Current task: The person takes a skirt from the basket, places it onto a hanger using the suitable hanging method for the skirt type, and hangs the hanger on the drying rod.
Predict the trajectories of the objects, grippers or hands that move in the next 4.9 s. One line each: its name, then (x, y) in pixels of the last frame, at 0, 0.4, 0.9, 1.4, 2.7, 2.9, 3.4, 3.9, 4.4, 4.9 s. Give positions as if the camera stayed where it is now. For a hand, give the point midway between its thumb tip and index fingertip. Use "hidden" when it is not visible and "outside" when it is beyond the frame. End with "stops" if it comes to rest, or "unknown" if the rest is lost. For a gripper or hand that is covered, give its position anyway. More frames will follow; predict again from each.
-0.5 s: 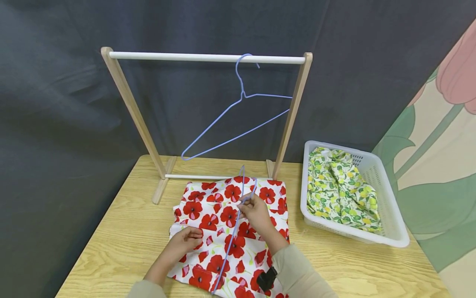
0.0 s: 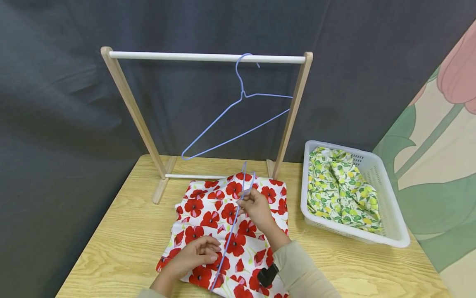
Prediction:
white skirt with red flowers: (230, 233) (231, 232) (231, 232) (232, 232) (235, 232) (234, 231) (224, 229) (217, 229) (211, 230) (204, 233)
blue wire hanger: (236, 218) (236, 214) (235, 215) (234, 214) (226, 209) (222, 207) (211, 203) (202, 201) (193, 202) (184, 205)
left hand: (223, 250) (227, 256) (227, 259) (228, 260) (219, 251) (215, 249) (206, 246) (197, 242) (190, 242) (181, 241)
right hand: (244, 199) (244, 198) (244, 198) (242, 196) (259, 199) (266, 198) (286, 199) (304, 198) (315, 194) (316, 196)

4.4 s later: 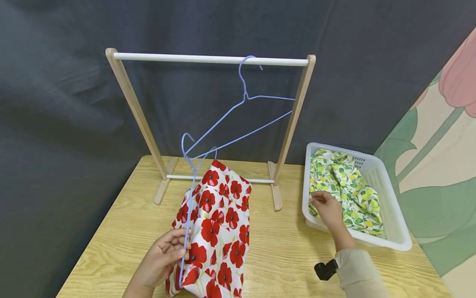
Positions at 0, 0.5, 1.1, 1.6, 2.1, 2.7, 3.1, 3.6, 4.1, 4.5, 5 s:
white skirt with red flowers: (213, 230) (207, 232) (201, 228) (194, 220) (189, 213) (185, 202) (183, 195) (180, 187) (175, 185) (172, 180) (169, 173)
blue wire hanger: (196, 202) (187, 204) (181, 197) (178, 185) (174, 175) (169, 164) (166, 157) (161, 149) (156, 145) (153, 139) (148, 132)
green and yellow lemon-print skirt: (344, 193) (344, 193) (344, 193) (344, 193) (344, 192) (341, 190) (341, 188) (339, 185) (336, 183) (332, 181) (329, 179)
left hand: (193, 241) (184, 241) (179, 231) (177, 220) (175, 210) (169, 196) (168, 186) (163, 177) (159, 169) (155, 164) (152, 153)
right hand: (317, 196) (318, 197) (315, 205) (316, 208) (320, 207) (327, 201) (335, 201) (339, 190) (343, 181) (341, 172) (341, 164)

